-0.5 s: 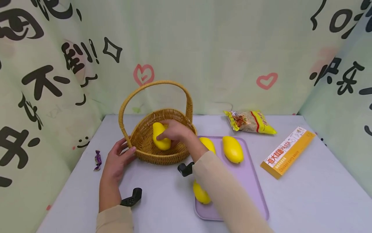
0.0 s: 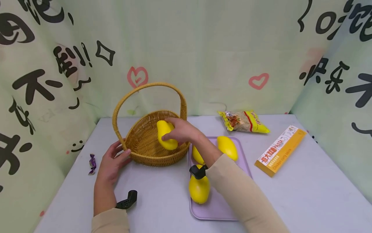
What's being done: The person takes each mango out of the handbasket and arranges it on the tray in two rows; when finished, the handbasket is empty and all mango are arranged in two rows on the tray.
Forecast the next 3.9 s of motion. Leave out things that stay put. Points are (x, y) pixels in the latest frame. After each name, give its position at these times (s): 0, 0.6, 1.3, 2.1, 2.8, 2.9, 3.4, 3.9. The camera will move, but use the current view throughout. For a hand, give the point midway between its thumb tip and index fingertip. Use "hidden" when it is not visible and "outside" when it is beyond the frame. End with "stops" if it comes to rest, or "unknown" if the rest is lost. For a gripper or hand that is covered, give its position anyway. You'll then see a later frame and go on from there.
yellow mango: (167, 135) (173, 135) (186, 139) (209, 150) (223, 162) (225, 163) (237, 175) (237, 181)
right hand: (169, 129) (175, 128) (187, 132) (212, 143) (225, 155) (227, 157) (237, 167) (236, 173)

